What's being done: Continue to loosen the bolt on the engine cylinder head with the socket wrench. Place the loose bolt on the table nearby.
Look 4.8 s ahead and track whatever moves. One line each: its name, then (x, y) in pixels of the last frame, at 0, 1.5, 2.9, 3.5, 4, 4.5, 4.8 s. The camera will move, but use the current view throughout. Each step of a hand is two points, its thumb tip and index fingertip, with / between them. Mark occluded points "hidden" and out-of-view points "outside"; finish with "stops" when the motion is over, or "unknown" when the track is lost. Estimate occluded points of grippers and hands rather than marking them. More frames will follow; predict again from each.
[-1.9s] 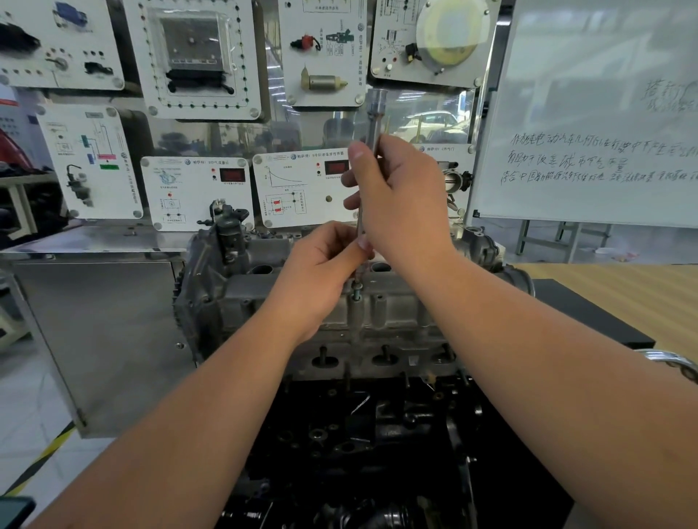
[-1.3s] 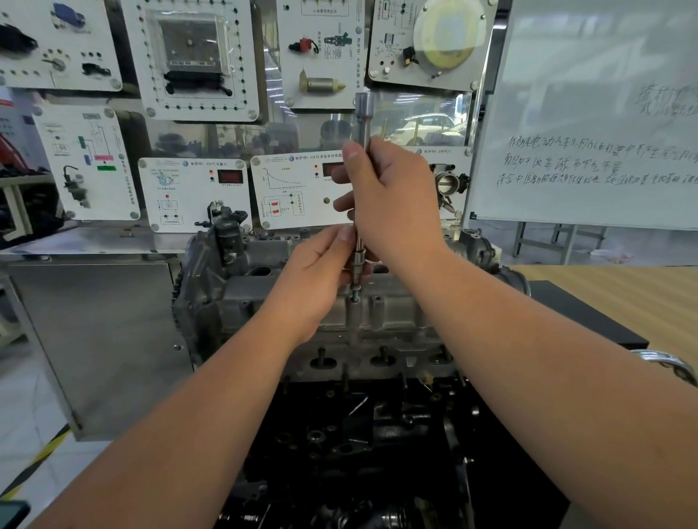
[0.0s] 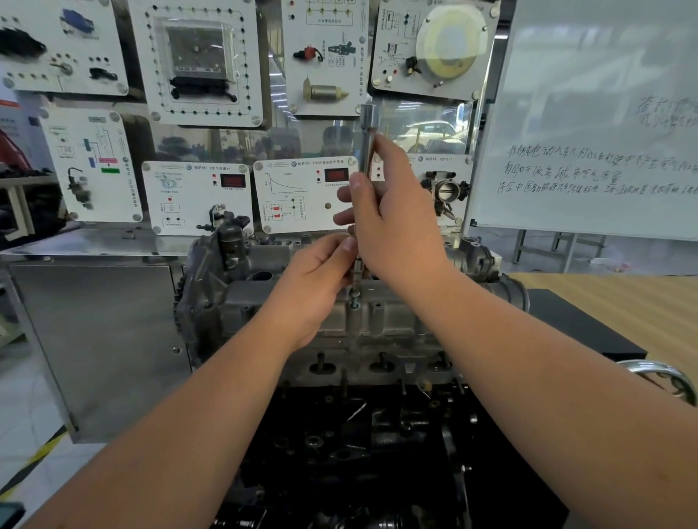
long chrome socket wrench extension: (362, 196) (363, 198) (307, 198) (314, 203) hidden hidden hidden
long dark steel bolt: (356, 302) (356, 302) (350, 291) (398, 285) outside outside hidden
left hand: (356, 237)/(380, 241) (359, 239)/(380, 250) (326, 226)/(348, 240) (328, 223)/(347, 238) (441, 273)/(446, 285) unknown
right hand: (358, 174)/(368, 135) (354, 190)/(367, 145) (349, 297)/(350, 288) (400, 252)/(406, 252) outside unknown

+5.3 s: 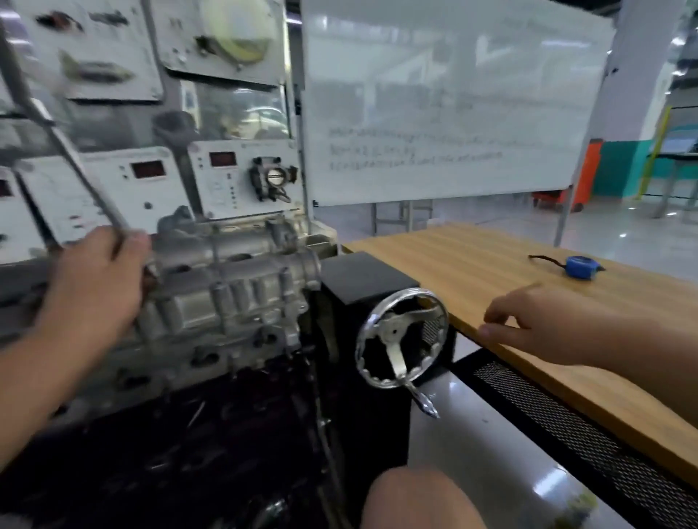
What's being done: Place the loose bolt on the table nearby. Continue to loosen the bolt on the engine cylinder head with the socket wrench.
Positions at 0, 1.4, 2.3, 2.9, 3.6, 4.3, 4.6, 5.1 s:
long chrome socket wrench extension: hidden (198, 192) (212, 192) (206, 192) (211, 191) (204, 192) (211, 192) (211, 190)

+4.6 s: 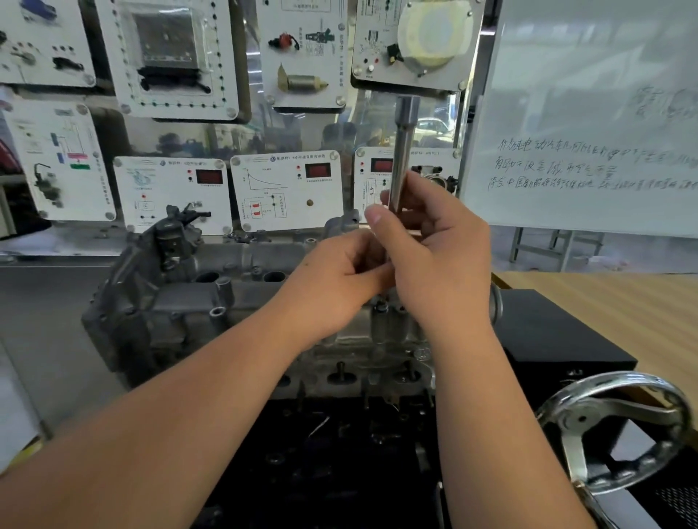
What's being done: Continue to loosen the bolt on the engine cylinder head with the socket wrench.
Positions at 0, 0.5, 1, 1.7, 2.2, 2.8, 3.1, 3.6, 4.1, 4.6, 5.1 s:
left hand: (406, 262)/(396, 261) (405, 261)/(392, 266) (398, 257)/(391, 263) (394, 248)/(392, 276) (397, 248)/(396, 265) (402, 254)/(395, 259) (399, 253)/(397, 264) (396, 251)/(400, 261) (394, 252)/(395, 267) (395, 254)/(396, 256) (398, 254)/(399, 256)
right hand: (376, 206)/(378, 175) (382, 199)/(390, 164) (379, 205)/(387, 179) (383, 200)/(385, 169) (387, 199)/(394, 156) (382, 199)/(393, 166) (394, 196)/(402, 152) (389, 198)/(383, 181) (386, 198)/(394, 165) (373, 201)/(382, 168) (375, 198)/(398, 161)

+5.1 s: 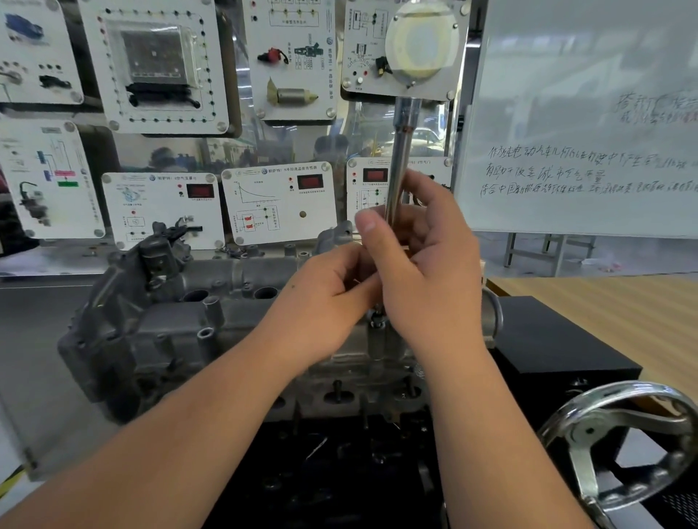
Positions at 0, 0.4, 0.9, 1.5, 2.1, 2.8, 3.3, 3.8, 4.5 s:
left hand: (393, 267)/(394, 269) (391, 262)/(396, 269) (391, 261)/(398, 277) (389, 261)/(398, 271) (391, 275)/(389, 270) (394, 268)/(393, 266) (392, 272)/(380, 278) (397, 270)/(385, 276) (389, 259)/(402, 269)
right hand: (367, 210)/(390, 171) (388, 205)/(376, 193) (397, 197)/(376, 202) (395, 207)/(374, 199) (369, 207)/(376, 166) (370, 210)/(375, 194) (376, 210)/(373, 199) (373, 216)/(378, 189) (398, 208)/(391, 178)

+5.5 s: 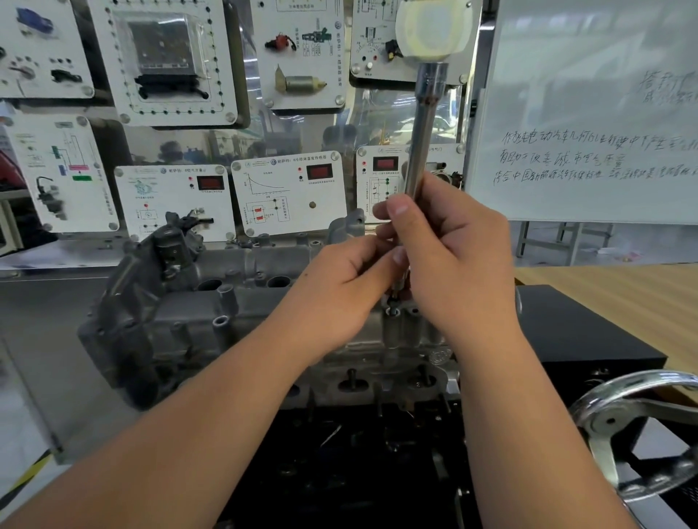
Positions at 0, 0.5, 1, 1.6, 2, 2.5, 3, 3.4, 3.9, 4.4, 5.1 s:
long chrome socket wrench extension: (413, 183) (416, 183) (413, 181) (418, 182) (408, 182) (408, 183) (412, 184) (399, 182) (413, 182) (406, 181) (414, 182)
left hand: (411, 242)/(411, 264) (416, 246)/(420, 266) (409, 243)/(410, 257) (410, 244)/(420, 256) (402, 239)/(417, 251) (403, 240)/(415, 252) (410, 245)/(416, 255) (401, 233)/(414, 245) (412, 247)/(407, 260) (415, 249)/(408, 255) (405, 244)/(421, 252)
right hand: (401, 199)/(386, 213) (399, 190)/(397, 178) (399, 196)/(390, 198) (411, 188)/(390, 197) (408, 190)/(405, 151) (414, 193)/(415, 142) (412, 190)/(416, 143) (391, 198)/(384, 181) (402, 195)/(392, 170) (394, 199)/(400, 164) (403, 194)/(389, 169)

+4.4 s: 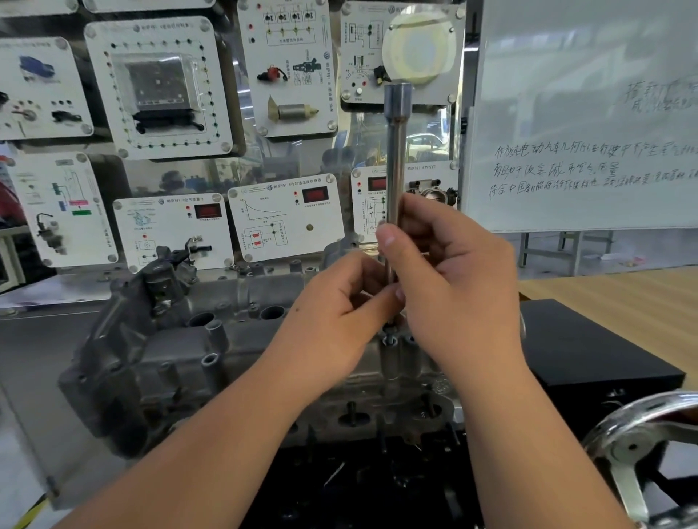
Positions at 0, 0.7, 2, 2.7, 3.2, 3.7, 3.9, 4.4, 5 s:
long chrome socket wrench extension: (394, 207) (402, 208) (396, 211) (392, 211) (403, 211) (393, 209) (398, 209) (403, 212) (408, 212)
left hand: (408, 277)/(402, 282) (396, 272)/(415, 278) (398, 271)/(407, 276) (406, 275)/(404, 270) (408, 280)/(402, 278) (406, 275)/(403, 279) (392, 268)/(415, 270) (402, 270)/(417, 276) (410, 274)/(410, 285)
right hand: (383, 227)/(385, 192) (392, 221)/(376, 196) (388, 229)/(394, 177) (374, 232)/(385, 176) (387, 227)/(385, 204) (379, 228)/(387, 178) (398, 227)/(389, 184) (399, 217)/(402, 163) (390, 218)/(394, 180)

